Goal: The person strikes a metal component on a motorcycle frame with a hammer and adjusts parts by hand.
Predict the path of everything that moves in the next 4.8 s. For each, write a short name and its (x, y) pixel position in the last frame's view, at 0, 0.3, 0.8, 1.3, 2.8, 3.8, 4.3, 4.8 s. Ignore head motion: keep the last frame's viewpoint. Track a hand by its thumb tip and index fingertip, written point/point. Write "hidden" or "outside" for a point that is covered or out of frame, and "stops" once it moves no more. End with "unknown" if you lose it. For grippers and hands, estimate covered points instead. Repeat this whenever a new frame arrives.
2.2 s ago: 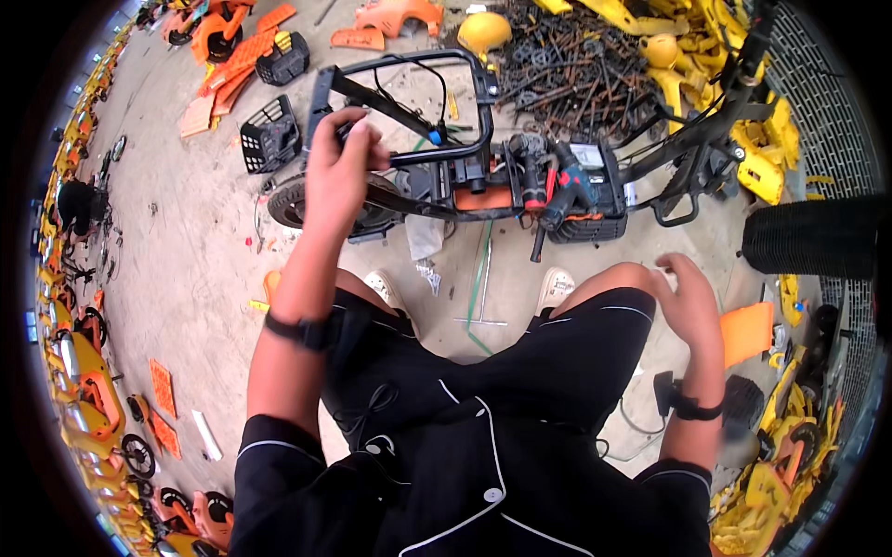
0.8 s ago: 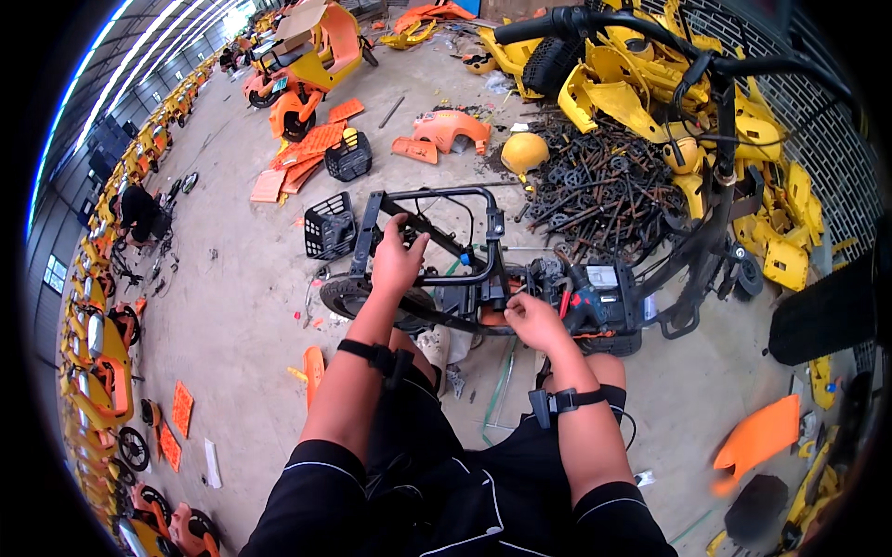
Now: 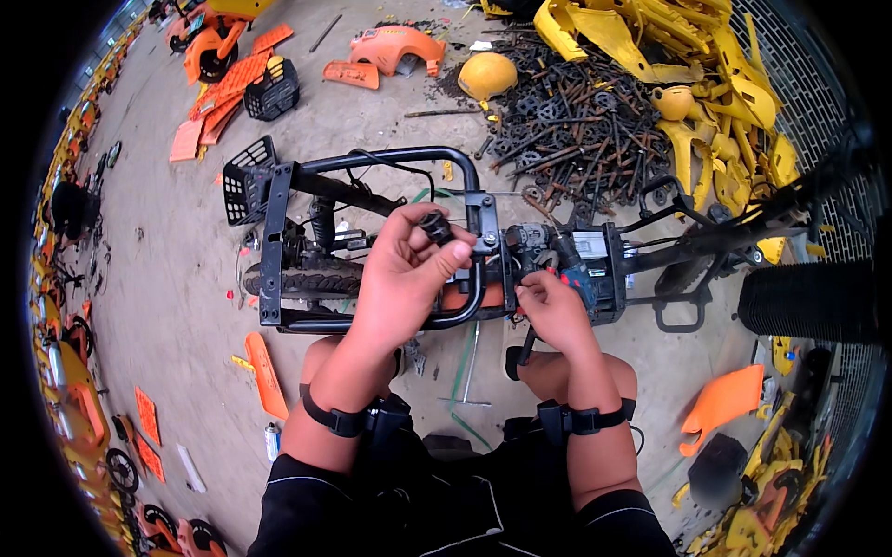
claw hammer with red and black handle: (531, 334) (531, 334) (531, 334) (531, 334) (531, 334) (531, 334) (531, 334) (542, 314)
small black socket: (436, 228) (470, 254) (463, 237) (486, 242) hidden (441, 351) (455, 352) (455, 352)
left hand: (463, 243)/(448, 212) (478, 274)/(465, 238) (440, 251)/(436, 211) (439, 245)/(441, 227) (394, 253)/(398, 240) (404, 261)/(402, 256) (423, 255)/(420, 248) (400, 264)/(399, 259)
right hand: (519, 291)/(525, 285) (528, 257)/(527, 252) (517, 229)/(528, 215) (492, 241)/(506, 224) (487, 339)/(486, 336) (440, 361)/(443, 351) (515, 343)/(515, 340) (538, 312)/(547, 314)

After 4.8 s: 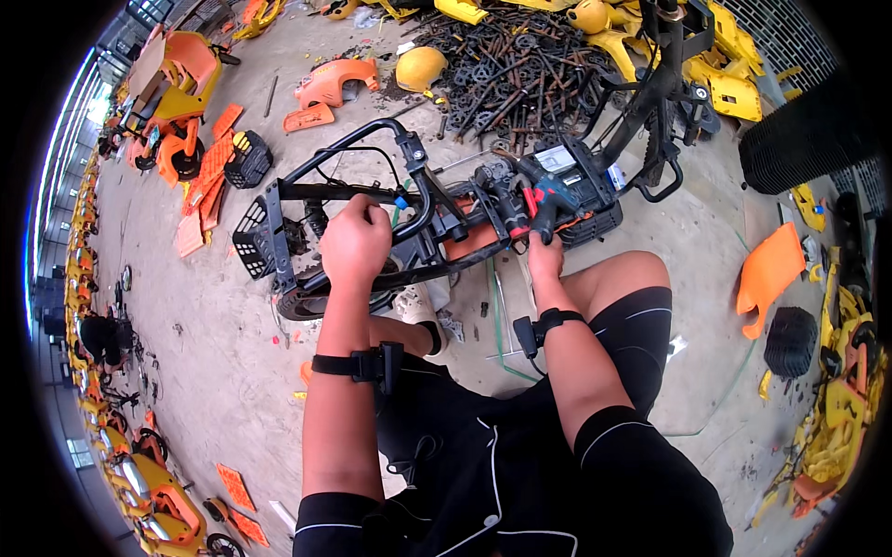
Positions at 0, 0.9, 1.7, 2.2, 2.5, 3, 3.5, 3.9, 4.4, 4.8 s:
claw hammer with red and black handle: (539, 234) (506, 210) (491, 185) (491, 173) (494, 185) (476, 169) (482, 178) (475, 182) (477, 197) (469, 183)
left hand: (374, 209)/(375, 209) (376, 209)/(377, 210) (384, 214)/(383, 221) (391, 219)/(388, 233) (395, 217)/(387, 238) (395, 204)/(382, 233) (438, 199)/(421, 229) (429, 194)/(422, 221) stops
right hand: (536, 234)/(549, 236) (503, 253)/(503, 262) (494, 194)/(498, 184) (496, 178)/(498, 173) (490, 195)/(497, 188) (465, 187)/(467, 182) (458, 184)/(464, 181) (451, 177)/(455, 177) (469, 172)/(464, 185) (445, 171)/(451, 170)

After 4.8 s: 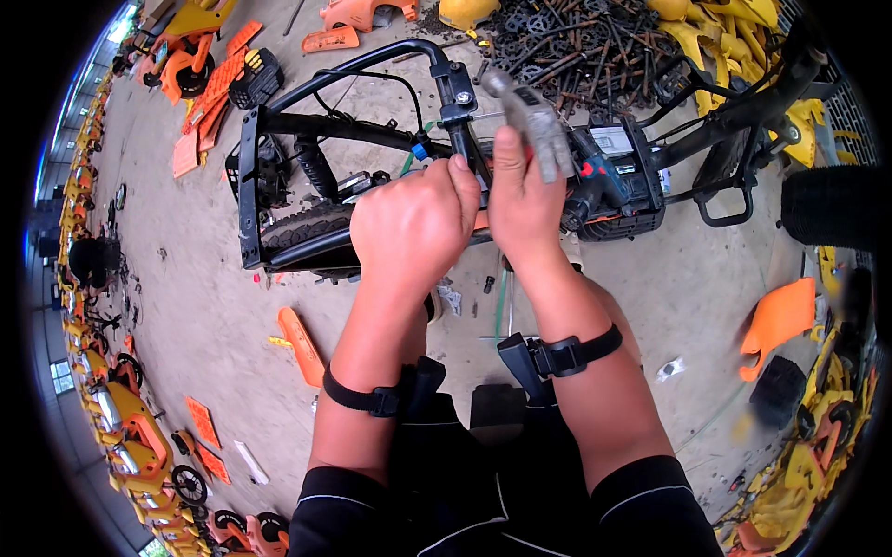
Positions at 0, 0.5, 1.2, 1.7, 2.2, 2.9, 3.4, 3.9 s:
claw hammer with red and black handle: (530, 160) (545, 158) (522, 176) (534, 162) (546, 174) (563, 176) (536, 166) (550, 154)
left hand: (460, 159)/(441, 199) (457, 164)/(439, 199) (464, 165)/(446, 197) (462, 164)/(444, 200) (465, 166)/(445, 199) (468, 169)/(446, 204) stops
right hand: (496, 134)/(503, 132) (516, 126)/(511, 124) (504, 164)/(501, 153) (507, 135)/(510, 139) (540, 125)/(520, 149) (536, 163)/(525, 177) (497, 157)/(508, 158) (509, 145)/(520, 143)

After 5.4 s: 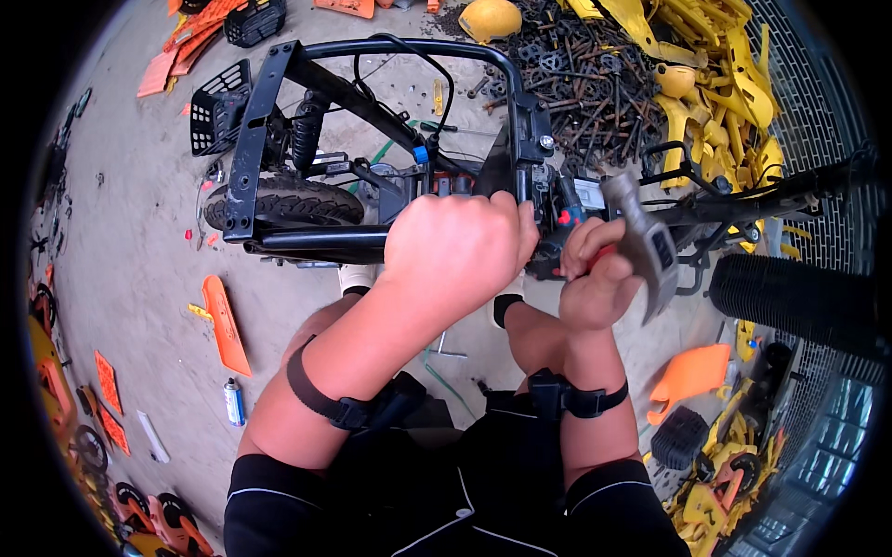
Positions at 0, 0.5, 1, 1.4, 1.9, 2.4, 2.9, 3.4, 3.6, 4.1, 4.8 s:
claw hammer with red and black handle: (613, 253) (592, 231) (584, 212) (616, 196) (638, 205) (665, 282) (623, 232) (672, 260) (638, 230) (663, 246) (643, 228)
left hand: (526, 216)/(487, 234) (526, 215)/(487, 234) (524, 219)/(486, 235) (510, 239)/(494, 248) (499, 267)/(487, 259) (501, 298)/(509, 279) (501, 284)/(509, 264) (515, 279)/(516, 266) (503, 291)/(508, 279) (524, 302)/(519, 284) (520, 291)/(520, 276)
right hand: (601, 235)/(576, 244) (583, 205)/(568, 224) (600, 180)/(580, 217) (614, 176)/(596, 202) (615, 208)/(624, 194) (631, 260)/(636, 248) (616, 235)/(629, 229) (639, 248)/(644, 232) (613, 234)/(633, 236) (639, 234)/(650, 213) (625, 236)/(633, 236)

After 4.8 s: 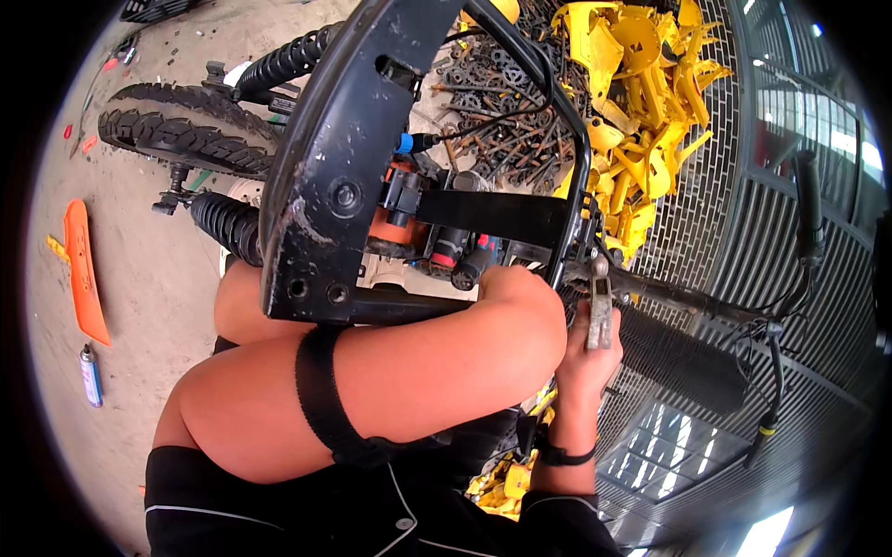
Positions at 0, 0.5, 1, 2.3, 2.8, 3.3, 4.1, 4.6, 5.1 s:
claw hammer with red and black handle: (598, 313) (608, 318) (603, 342) (584, 301) (589, 335) (592, 325) (597, 325) (591, 314) (572, 306)
left hand: (516, 350)/(506, 330) (499, 355)/(507, 317) (496, 351)/(506, 314) (510, 349)/(513, 314) (517, 340)/(501, 314) (511, 352)/(512, 321) (513, 335)/(501, 311) stops
right hand: (582, 312)/(588, 315) (591, 309)/(595, 315) (589, 325)/(593, 332) (575, 302)/(583, 305) (574, 321)/(589, 314) (585, 311)/(586, 314) (587, 316)/(593, 323) (579, 325)/(590, 314) (563, 322)/(575, 312)

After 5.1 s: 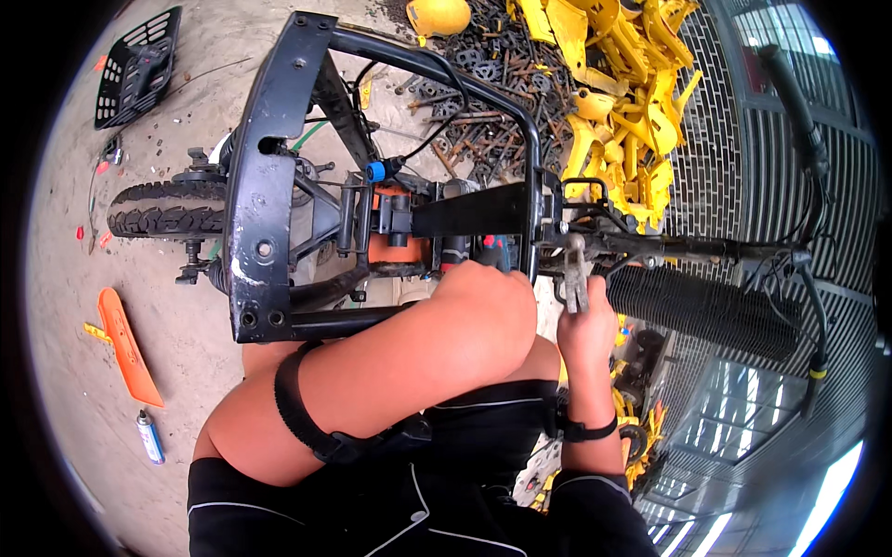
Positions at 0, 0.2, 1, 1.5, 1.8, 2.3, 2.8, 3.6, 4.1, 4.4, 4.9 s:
claw hammer with red and black handle: (577, 284) (586, 308) (604, 361) (597, 355) (581, 280) (572, 263) (592, 363) (601, 272) (531, 277) (531, 283) (541, 277)
left hand: (506, 333)/(489, 308) (504, 332)/(487, 309) (503, 330)/(486, 309) (503, 331)/(483, 306) (504, 332)/(486, 311) (503, 333)/(486, 306) (504, 331)/(487, 307) (489, 322)/(485, 294) (495, 313)/(471, 303) (482, 292)/(460, 291) (487, 275)/(459, 290)
right hand: (572, 302)/(580, 290) (575, 310)/(583, 299) (572, 311)/(583, 303) (566, 314)/(572, 307) (572, 293)/(585, 276) (572, 282)/(584, 257) (551, 323)/(574, 310) (612, 246)/(603, 239) (551, 230)/(539, 221) (560, 243)/(541, 219) (571, 242)/(554, 218)

